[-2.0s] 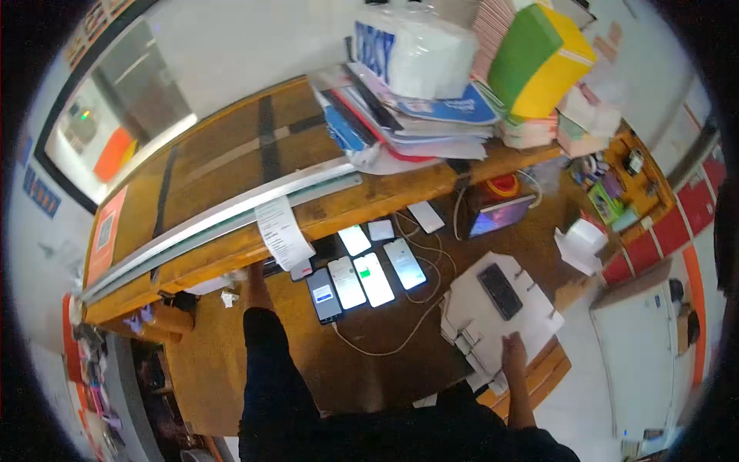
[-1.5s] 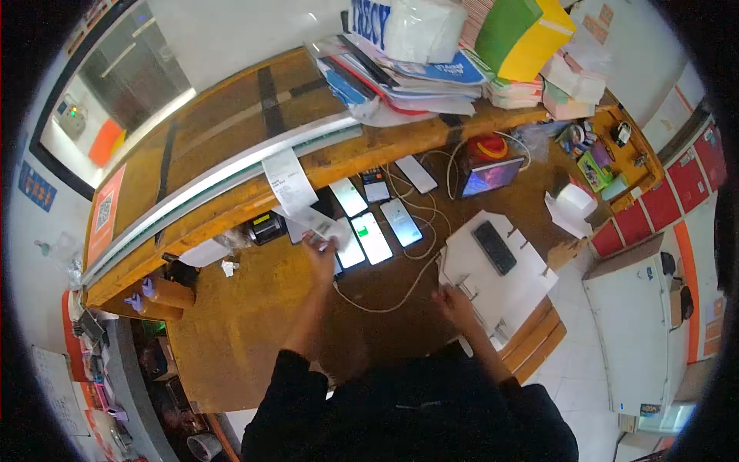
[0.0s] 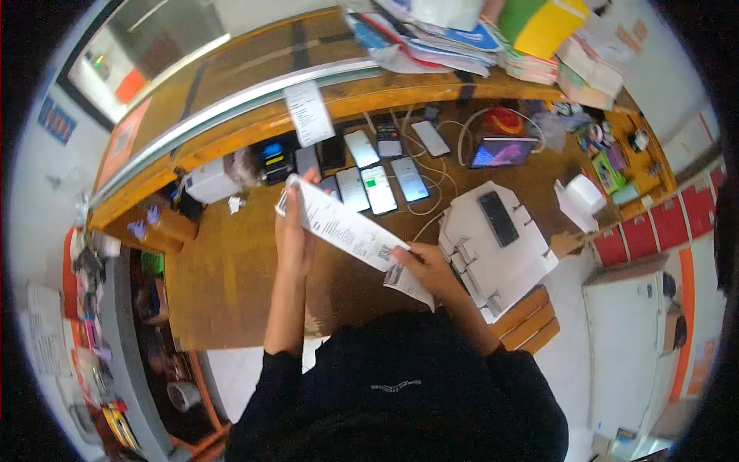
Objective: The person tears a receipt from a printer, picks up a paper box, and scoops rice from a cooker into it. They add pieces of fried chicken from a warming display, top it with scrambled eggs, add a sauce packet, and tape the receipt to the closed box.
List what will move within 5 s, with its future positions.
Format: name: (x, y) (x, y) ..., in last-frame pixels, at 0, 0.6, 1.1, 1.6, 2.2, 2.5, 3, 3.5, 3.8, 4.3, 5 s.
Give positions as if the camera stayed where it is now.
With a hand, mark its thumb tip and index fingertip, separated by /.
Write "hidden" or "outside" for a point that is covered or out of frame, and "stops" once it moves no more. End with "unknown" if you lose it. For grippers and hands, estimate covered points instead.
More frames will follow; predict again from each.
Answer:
long printed receipt: (344, 226) (313, 201) (322, 191) (302, 194) (229, 155) (232, 142) (226, 173) (172, 148) hidden hidden hidden
short printed receipt: (409, 283) (392, 309) (377, 312) (361, 315) (413, 205) (417, 174) (398, 127) (245, 191) (115, 377) outside outside
left hand: (289, 184)/(310, 172) (258, 127)/(284, 104) (259, 115)/(269, 104) (239, 114)/(251, 106) (221, 113)/(214, 107) (227, 115)/(223, 113) (222, 124)/(213, 125) (181, 146)/(159, 145) (125, 383)/(124, 365) outside (320, 453)/(331, 451)
right hand: (393, 256)/(389, 262) (389, 281)/(382, 276) (377, 288)/(368, 279) (362, 292)/(352, 283) (411, 231)/(422, 155) (430, 239)/(452, 106) (427, 179)/(414, 67) (281, 231)/(253, 122) (152, 389)/(99, 321) outside outside

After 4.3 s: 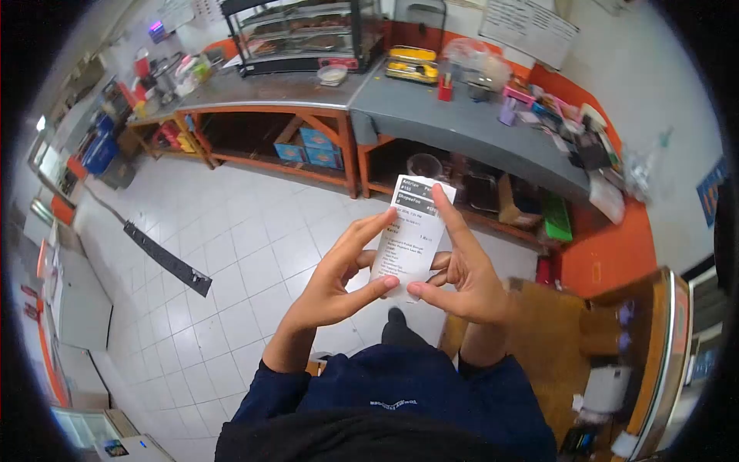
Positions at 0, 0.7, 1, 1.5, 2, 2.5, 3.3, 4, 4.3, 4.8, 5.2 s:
short printed receipt: (409, 234) (234, 96) (241, 35) outside outside (227, 6) hidden hidden hidden hidden hidden
left hand: (395, 280)/(394, 212) (276, 285)/(273, 294) (236, 260)/(236, 265) (227, 137)/(228, 140) (201, 191)/(202, 197) (171, 173)/(173, 177) (138, 174)/(139, 177) (135, 130)/(136, 131) (138, 121)/(139, 122) (126, 113)/(128, 114) (133, 98)/(131, 98)
right hand: (417, 286)/(436, 188) (243, 102)/(232, 91) (251, 43)/(248, 30) outside outside (228, 16)/(231, 15) (202, 94)/(204, 93) (168, 78)/(169, 75) (150, 77)/(151, 76) (121, 101)/(120, 99) (130, 92)/(130, 91)

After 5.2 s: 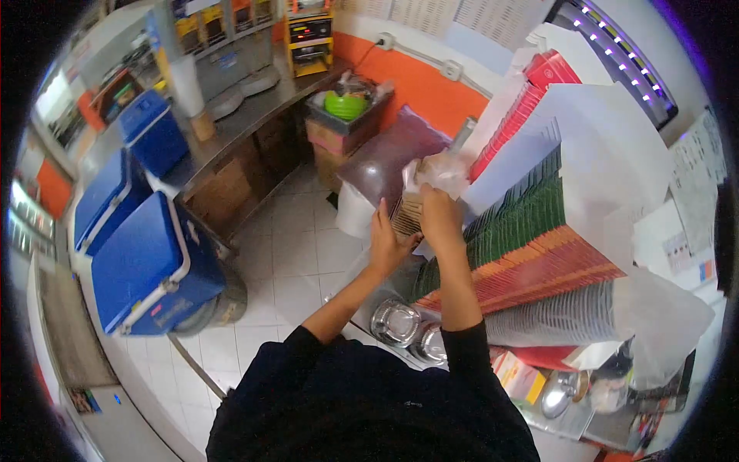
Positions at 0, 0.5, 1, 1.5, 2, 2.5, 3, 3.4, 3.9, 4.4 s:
brown paper box: hidden hidden (409, 160) (425, 145) (358, 146) (366, 170) (369, 179) (340, 153) outside (555, 461)
crumpled clear plastic wrap: (439, 173) (424, 167) (434, 119) (460, 83) (424, 166) (440, 142) (427, 150) (433, 181) hidden hidden
left hand: (418, 238)/(383, 202) (433, 233)/(397, 187) (421, 214)/(402, 165) (408, 180)/(408, 170) (354, 167)/(349, 166) (361, 188)/(355, 185) (364, 195)/(356, 189) (340, 185)/(332, 182) outside outside/(592, 454)
right hand: (429, 201)/(428, 186) (424, 194)/(425, 191) (435, 156)/(435, 150) (451, 123)/(446, 103) (413, 202)/(414, 189) (415, 177)/(416, 172) (414, 186)/(412, 178) (412, 231)/(414, 205) outside outside

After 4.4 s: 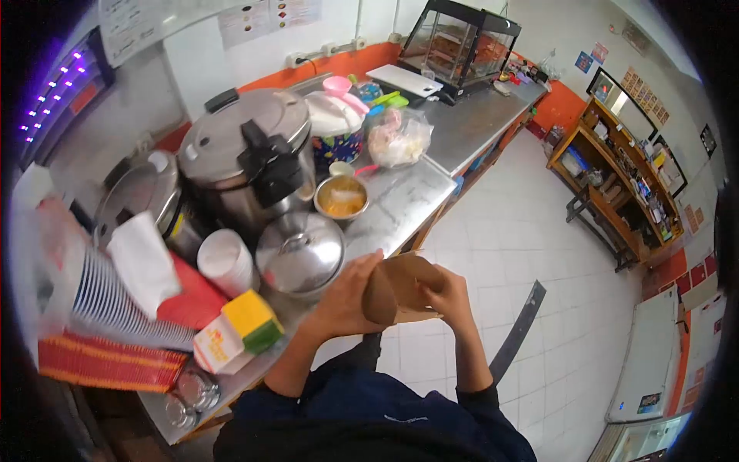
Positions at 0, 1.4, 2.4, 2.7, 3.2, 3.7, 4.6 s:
brown paper box: (402, 289) (404, 176) stops
pink rice scoop: (341, 89) (384, 105) (322, 104) (323, 123) (322, 103) (324, 125) (318, 117)
white rice cooker lid: (331, 113) (334, 80) (297, 66) stops
left hand: (388, 325)/(377, 248) (339, 67)/(329, 67) (332, 147)/(319, 143) (334, 141)/(322, 138) (331, 149)/(317, 141) (336, 142)/(317, 140) (340, 142)/(321, 138)
right hand: (421, 286)/(422, 277) (396, 111)/(389, 113) (330, 98)/(324, 99) (333, 115)/(328, 119) (329, 98)/(321, 100) (334, 118)/(328, 122) (330, 114)/(325, 117)

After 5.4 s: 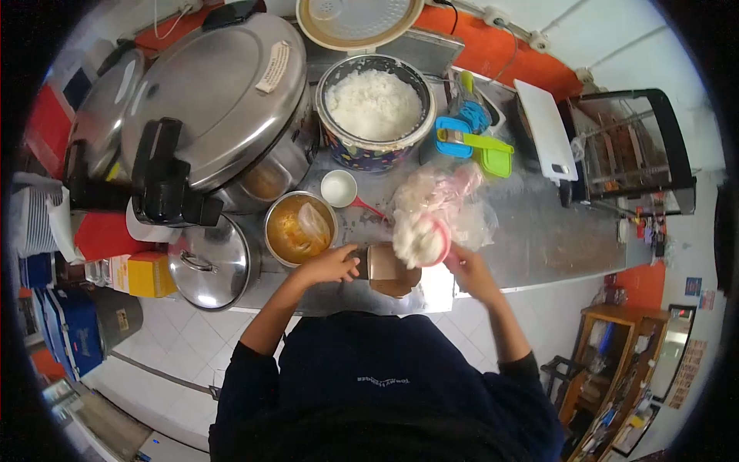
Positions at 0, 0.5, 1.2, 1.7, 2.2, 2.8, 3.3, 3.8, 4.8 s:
brown paper box: (393, 271) (393, 271) (393, 271) (393, 271) (393, 260) (569, 300) (604, 249) (634, 245) (604, 240)
pink rice scoop: (425, 240) (418, 262) (519, 192) (411, 64) (413, 79) stops
white rice cooker lid: (359, 16) (359, 16) (387, 24) (373, 96) stops
left hand: (357, 259)/(357, 247) (355, 92)/(347, 77) (372, 31)/(347, 4) (380, 189)/(360, 160) (372, 260)/(367, 262) (570, 288)/(560, 285) (574, 147)/(568, 144) (637, 225)/(639, 223) (611, 243)/(610, 240)
right hand: (444, 256)/(441, 242) (439, 286)/(436, 265) (508, 223)/(504, 216) (413, 89)/(427, 75) (517, 332)/(508, 316) (554, 312)/(580, 298) (595, 260)/(609, 257) (628, 236)/(627, 231) (622, 249)/(622, 243)

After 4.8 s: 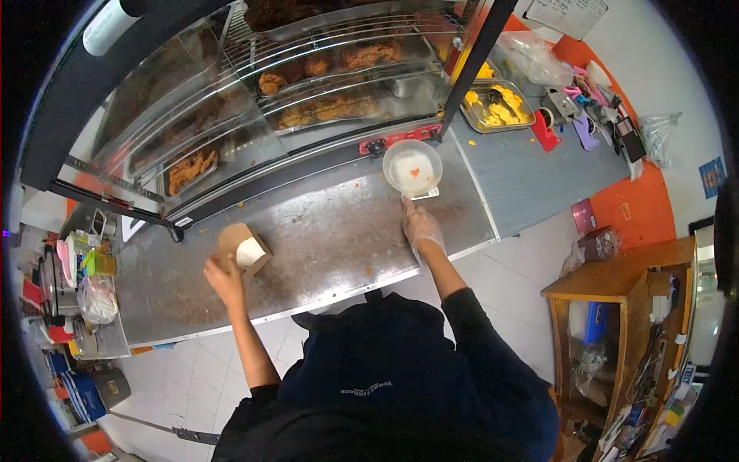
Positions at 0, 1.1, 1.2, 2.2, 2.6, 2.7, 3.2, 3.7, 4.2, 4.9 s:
brown paper box: (245, 249) (276, 225) stops
sliding glass door: (185, 133) (169, 137) (173, 133) (236, 122) (274, 97) (279, 86) (306, 82) stops
metal tray of fried chicken strips: (192, 171) (192, 171) (192, 171) (192, 171) (192, 171) (192, 171) (192, 171) (188, 169) (171, 202) (174, 203)
left hand: (232, 256)/(217, 254) (119, 192)/(108, 202) (120, 190)/(109, 200) (174, 159)/(162, 157) (209, 147)/(197, 138) (218, 151)/(204, 136) outside unknown
right hand: (409, 217)/(409, 201) (399, 223)/(412, 212) (402, 216)/(431, 198) (409, 211)/(434, 192) (389, 219)/(388, 212) (388, 219)/(387, 213) (222, 216)/(221, 206) (191, 173)/(195, 178) (177, 229)/(187, 229) (189, 182)/(170, 179)

